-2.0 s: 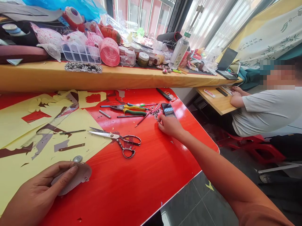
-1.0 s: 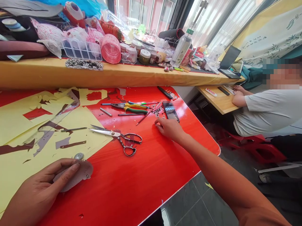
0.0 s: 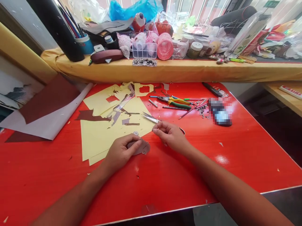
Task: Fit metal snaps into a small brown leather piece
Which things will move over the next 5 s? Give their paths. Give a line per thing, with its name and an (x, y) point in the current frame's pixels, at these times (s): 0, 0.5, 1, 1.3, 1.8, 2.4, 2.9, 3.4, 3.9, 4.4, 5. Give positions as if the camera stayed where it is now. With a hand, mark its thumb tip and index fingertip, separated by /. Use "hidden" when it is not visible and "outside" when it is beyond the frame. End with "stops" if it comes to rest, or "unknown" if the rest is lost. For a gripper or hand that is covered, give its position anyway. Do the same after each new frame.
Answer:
tiny metal snap: (153, 129) (141, 136) (142, 137) (142, 137) (140, 138) (143, 139) hidden hidden hidden hidden hidden
left hand: (141, 141)/(141, 144) (140, 140)/(140, 142) (140, 140)/(141, 142) (141, 139)/(141, 143) (140, 139)/(139, 143) (141, 140)/(140, 140) (141, 141)/(140, 143) (142, 143)/(139, 145) (142, 143)/(139, 144) (138, 142)/(137, 140) (139, 142)/(137, 141)
right hand: (154, 129)/(155, 132) (140, 136)/(142, 139) (141, 137)/(143, 140) (141, 138)/(143, 141) (138, 144)/(140, 140) (142, 139)/(144, 142) (142, 141)/(144, 143) (141, 144)/(143, 144) (141, 144)/(142, 144) (142, 140)/(144, 142) (142, 139)/(144, 142)

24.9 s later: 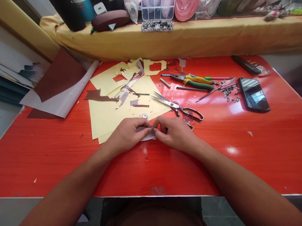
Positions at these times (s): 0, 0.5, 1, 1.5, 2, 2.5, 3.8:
small brown leather piece with grey backing: (149, 136) (149, 136) (149, 128) (148, 131) (147, 127) (151, 132) (147, 138)
left hand: (151, 129)/(153, 131) (149, 130)/(152, 131) (143, 124)/(146, 126) (143, 129)/(147, 139) (143, 123)/(147, 125) (145, 125)/(149, 128) (147, 128)/(146, 130)
right hand: (157, 131)/(156, 131) (157, 132)/(155, 131) (154, 124)/(154, 122) (152, 119)/(156, 128) (152, 121)/(152, 127) (151, 124)/(151, 130) (153, 130)/(149, 125)

